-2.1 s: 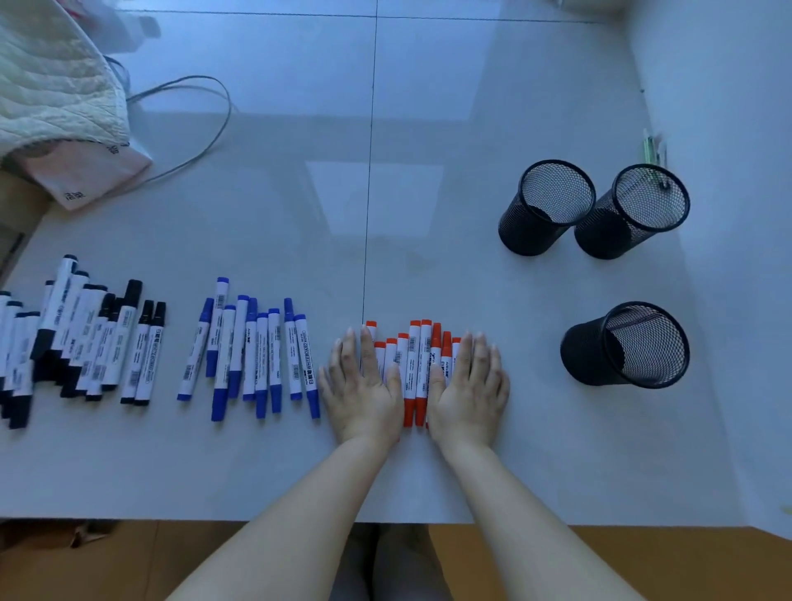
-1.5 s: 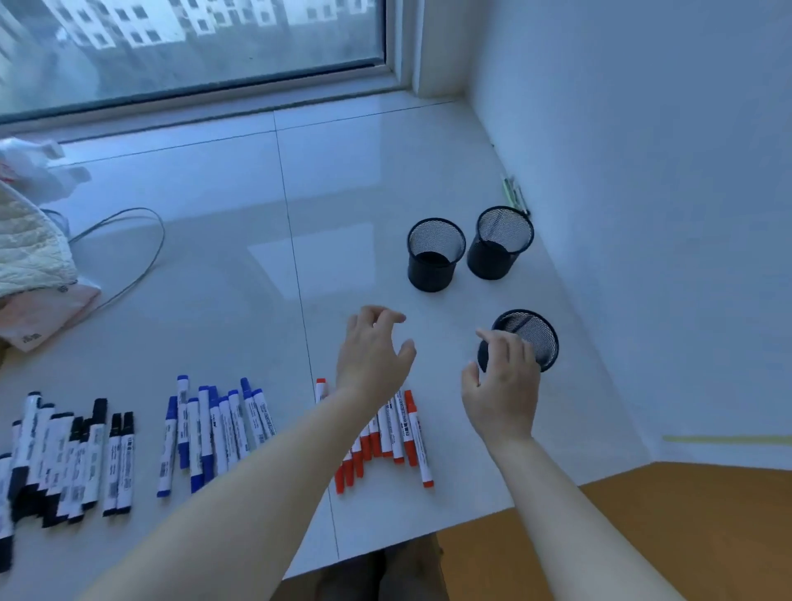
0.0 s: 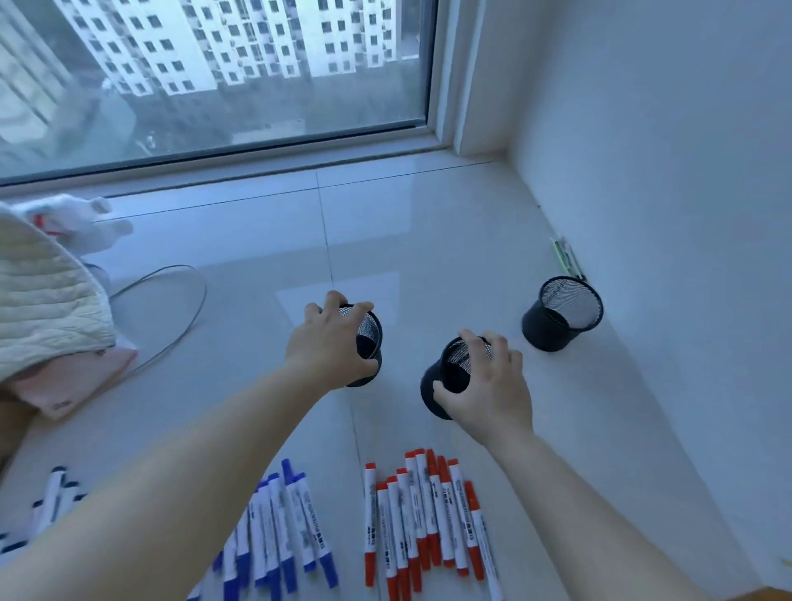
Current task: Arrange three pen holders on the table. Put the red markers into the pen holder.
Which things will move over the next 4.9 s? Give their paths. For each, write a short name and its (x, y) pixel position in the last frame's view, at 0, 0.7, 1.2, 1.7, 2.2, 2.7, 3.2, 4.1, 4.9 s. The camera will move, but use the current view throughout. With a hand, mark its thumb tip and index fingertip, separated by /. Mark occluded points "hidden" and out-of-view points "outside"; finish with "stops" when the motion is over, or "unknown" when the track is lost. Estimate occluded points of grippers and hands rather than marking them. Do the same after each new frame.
black mesh pen holder: (360, 344) (225, 381) (205, 386) stops
black mesh pen holder: (455, 377) (313, 367) (319, 364) stops
black mesh pen holder: (562, 313) (562, 313) (562, 313) (562, 313) (556, 311) (459, 340) (415, 354) (428, 361) (428, 361)
bunch of three red markers: (384, 533) (384, 533) (384, 533) (384, 533) (384, 533) (384, 533) (384, 533) (377, 531) (366, 531)
bunch of three red markers: (464, 520) (464, 520) (464, 520) (464, 520) (464, 520) (464, 520) (464, 520) (468, 518) (479, 506)
left hand: (374, 358)/(368, 301) (234, 392)/(221, 339) (249, 387)/(240, 352) (410, 417)/(412, 385) (422, 412)/(409, 368) (393, 425)/(388, 393) (357, 447)/(352, 422) (381, 500)/(356, 488) (363, 495)/(347, 496)
right hand: (435, 379)/(460, 330) (295, 380)/(308, 327) (312, 353)/(336, 312) (502, 346)/(507, 313) (542, 324)/(559, 278) (447, 360)/(451, 309) (397, 380)/(407, 323) (452, 510)/(475, 494) (465, 502)/(475, 502)

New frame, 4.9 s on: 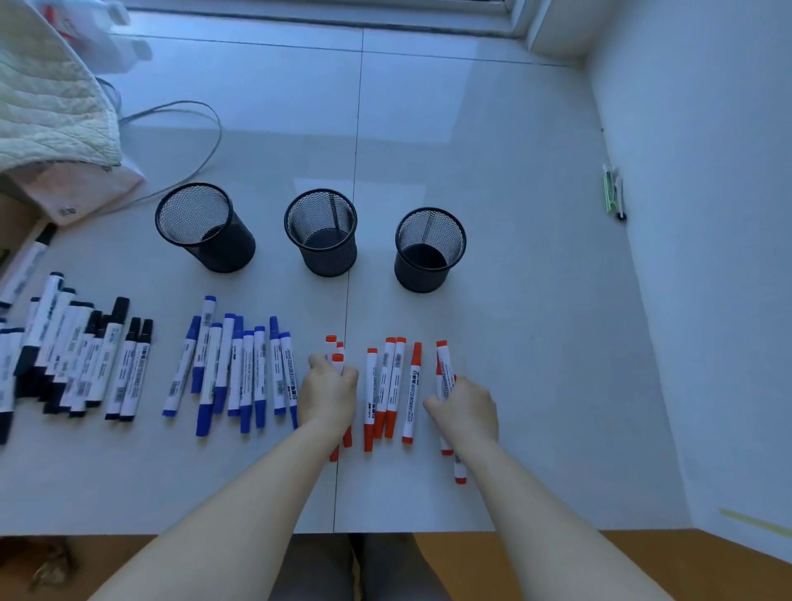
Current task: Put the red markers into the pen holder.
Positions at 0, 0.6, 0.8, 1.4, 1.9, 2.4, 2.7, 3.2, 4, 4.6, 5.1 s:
bunch of three red markers: (337, 397) (374, 276) (377, 225) (412, 180) (417, 221) (419, 223) (421, 235) (433, 262) stops
bunch of three red markers: (448, 404) (494, 243) (498, 172) (463, 225) (468, 233) (460, 243) stops
pair of red markers: (376, 394) (376, 394) (376, 394) (376, 394) (376, 394) (376, 394) (376, 394) (376, 394) (374, 374) (380, 342) (394, 186)
pair of red markers: (403, 390) (403, 390) (403, 390) (403, 390) (403, 390) (403, 390) (403, 390) (403, 390) (402, 391) (475, 342) (521, 217)
left hand: (341, 366)/(326, 365) (390, 276)/(382, 292) (403, 220)/(386, 245) (431, 144)/(424, 161) (422, 185)/(422, 205) (426, 196)/(411, 176) (423, 203)/(416, 195) (430, 242)/(425, 216) (382, 373)/(356, 367) (384, 330)/(385, 331) (415, 147)/(403, 182)
right hand: (436, 396)/(445, 399) (475, 237)/(485, 242) (473, 164)/(477, 169) (447, 221)/(445, 209) (455, 223)/(459, 229) (463, 221)/(465, 228) (467, 216)/(464, 225) (492, 224)/(484, 229) (400, 367)/(420, 364) (465, 313)/(455, 323) (537, 172)/(510, 202)

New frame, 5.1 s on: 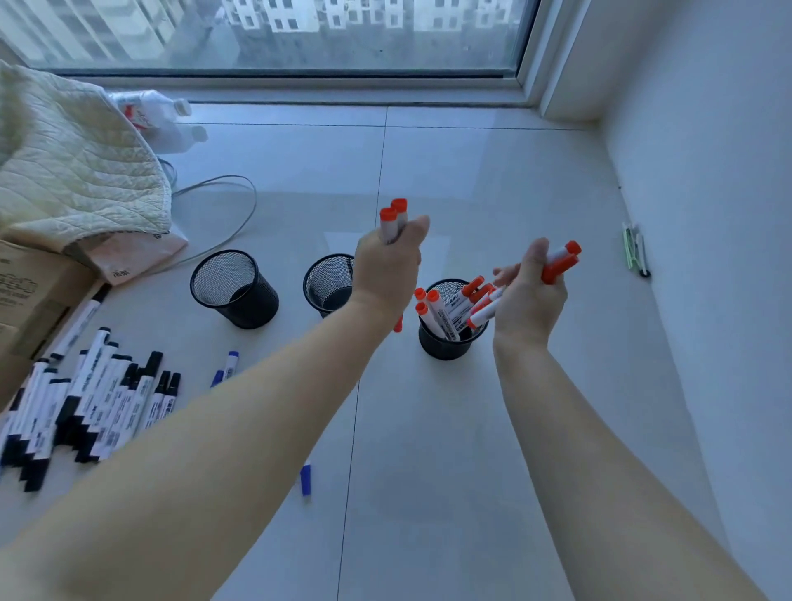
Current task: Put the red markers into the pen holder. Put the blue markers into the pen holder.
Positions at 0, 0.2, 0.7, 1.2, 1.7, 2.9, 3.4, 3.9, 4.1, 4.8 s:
pair of red markers: (395, 260) (408, 224) (440, 248) (437, 287) (458, 294) stops
pair of red markers: (525, 285) (495, 289) (482, 315) (483, 315) (485, 317) (483, 327) stops
pair of blue markers: (225, 369) (225, 369) (225, 369) (225, 369) (225, 369) (225, 369) (225, 369) (217, 396) (220, 395) (219, 377)
bunch of three blue markers: (289, 406) (289, 406) (289, 406) (289, 406) (289, 406) (289, 406) (289, 406) (286, 420) (295, 414) (322, 412)
left hand: (419, 221)/(405, 254) (427, 179)/(416, 217) (445, 212)/(443, 242) (447, 265)/(453, 283) (457, 280)/(468, 271) (339, 362)/(351, 356) (216, 405)/(204, 389) (227, 396)/(211, 382) (231, 393)/(212, 384) (226, 377)/(218, 381)
right hand: (541, 240)/(515, 268) (496, 256)/(489, 279) (468, 305)/(476, 297) (465, 308)/(479, 299) (486, 311)/(494, 290) (390, 368)/(400, 346) (298, 424)/(312, 405) (277, 412)/(312, 404) (290, 411)/(319, 405) (317, 413)/(321, 417)

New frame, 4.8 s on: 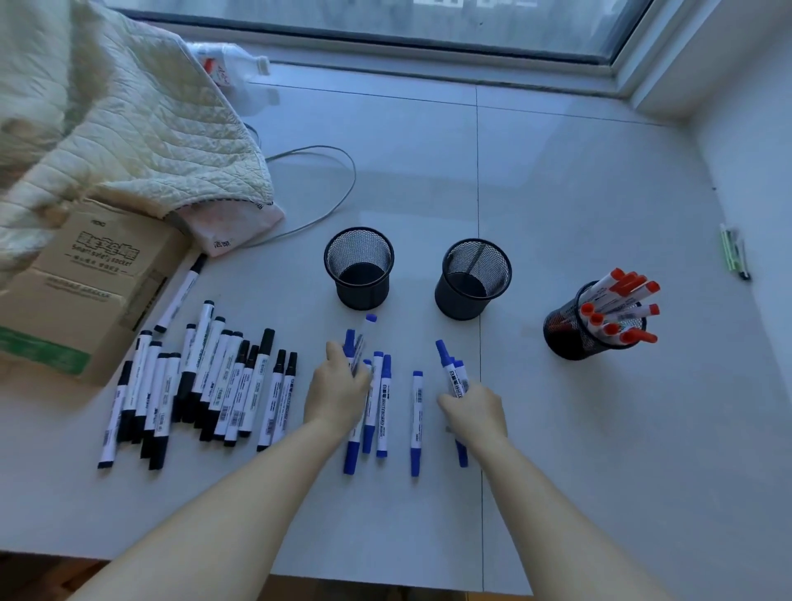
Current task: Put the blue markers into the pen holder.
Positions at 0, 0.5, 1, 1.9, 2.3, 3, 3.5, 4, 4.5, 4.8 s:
pair of blue markers: (354, 359) (420, 240) (453, 189) (447, 256) (458, 273) stops
bunch of three blue markers: (455, 399) (540, 234) (506, 253) (492, 278) (494, 284) (501, 280) stops
pair of blue markers: (364, 414) (364, 414) (364, 414) (364, 414) (364, 414) (364, 414) (360, 386) (356, 379) (391, 392) (414, 326)
pair of blue markers: (400, 414) (400, 414) (400, 414) (400, 414) (400, 414) (400, 414) (398, 404) (443, 419) (541, 294) (525, 280)
left hand: (358, 360)/(351, 363) (433, 245)/(414, 267) (479, 167)/(457, 201) (468, 238)/(461, 260) (472, 243)/(467, 254) (373, 390)/(354, 381) (366, 399)/(334, 391) (356, 383)/(339, 381) (407, 371)/(413, 366) (444, 297)/(434, 305)
right hand: (447, 400)/(457, 404) (505, 226)/(514, 237) (484, 237)/(484, 245) (488, 251)/(496, 251) (497, 254)/(505, 250) (429, 394)/(442, 386) (393, 396)/(417, 392) (434, 398)/(443, 406) (538, 271)/(515, 294) (518, 258)/(508, 283)

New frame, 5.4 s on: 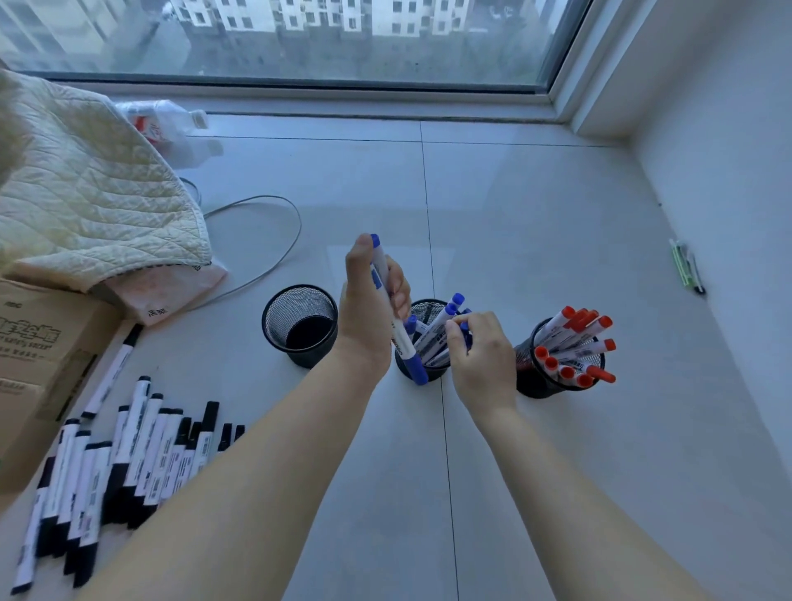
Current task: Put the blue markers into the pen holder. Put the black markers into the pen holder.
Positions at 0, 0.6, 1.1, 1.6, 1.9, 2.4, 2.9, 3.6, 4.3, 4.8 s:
pair of blue markers: (396, 310) (413, 334) (421, 336) (436, 336) stops
pair of blue markers: (449, 341) (452, 341) (457, 344) (470, 367) stops
bunch of black markers: (46, 508) (46, 508) (46, 508) (46, 508) (46, 508) (46, 508) (46, 508) (66, 475) (53, 492) (66, 443)
bunch of black markers: (223, 432) (223, 432) (223, 432) (223, 432) (223, 432) (223, 432) (223, 432) (218, 465) (228, 453) (264, 463)
left hand: (374, 234)/(389, 290) (397, 275)/(399, 306) (391, 312)/(414, 321) (423, 319)/(436, 307) (412, 334)/(413, 318) (273, 463)/(286, 458) (56, 505)/(70, 492) (73, 478)/(45, 488) (53, 498)/(44, 509) (73, 446)/(67, 450)
right hand: (451, 321)/(452, 331) (455, 323)/(451, 333) (458, 332)/(457, 337) (489, 336)/(482, 337) (486, 346)/(488, 339) (349, 471)/(345, 462) (231, 492)/(236, 475) (207, 454)/(247, 437) (223, 462)/(240, 448) (252, 461)/(256, 459)

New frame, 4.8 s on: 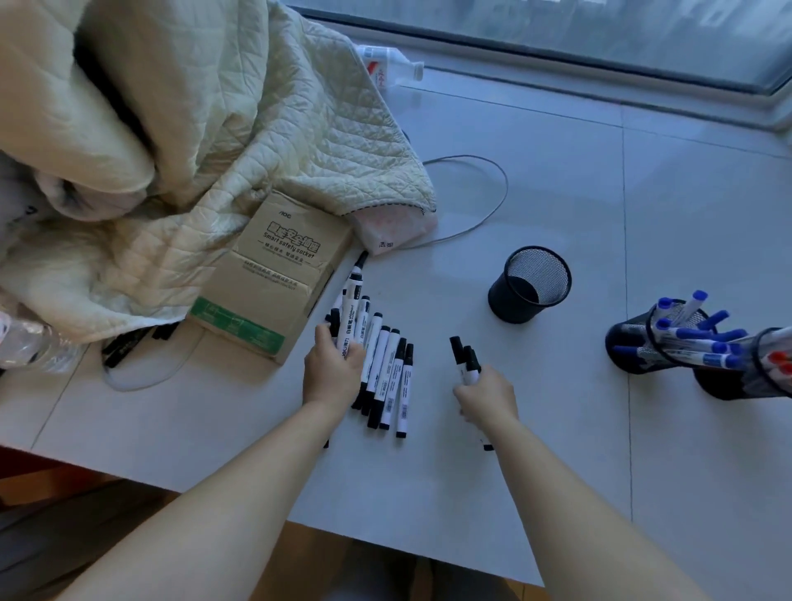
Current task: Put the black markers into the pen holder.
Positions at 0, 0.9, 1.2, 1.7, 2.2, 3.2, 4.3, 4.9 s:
bunch of black markers: (343, 337) (507, 219) (501, 219) (512, 256) (532, 267) (527, 287) stops
bunch of black markers: (473, 393) (574, 249) (560, 268) (562, 279) stops
bunch of black markers: (391, 385) (391, 385) (391, 385) (391, 385) (391, 385) (391, 385) (397, 376) (433, 395)
left hand: (351, 340)/(342, 343) (537, 206)/(525, 229) (522, 212)/(521, 233) (531, 253)/(528, 258) (539, 255)/(542, 263) (349, 354)/(356, 344) (324, 378)/(303, 377) (327, 353)/(319, 368)
right hand: (465, 389)/(467, 387) (557, 233)/(549, 240) (544, 263)/(548, 268) (552, 260)/(562, 266) (565, 254)/(566, 265) (433, 356)/(427, 348) (392, 371)/(411, 362) (427, 379)/(432, 388)

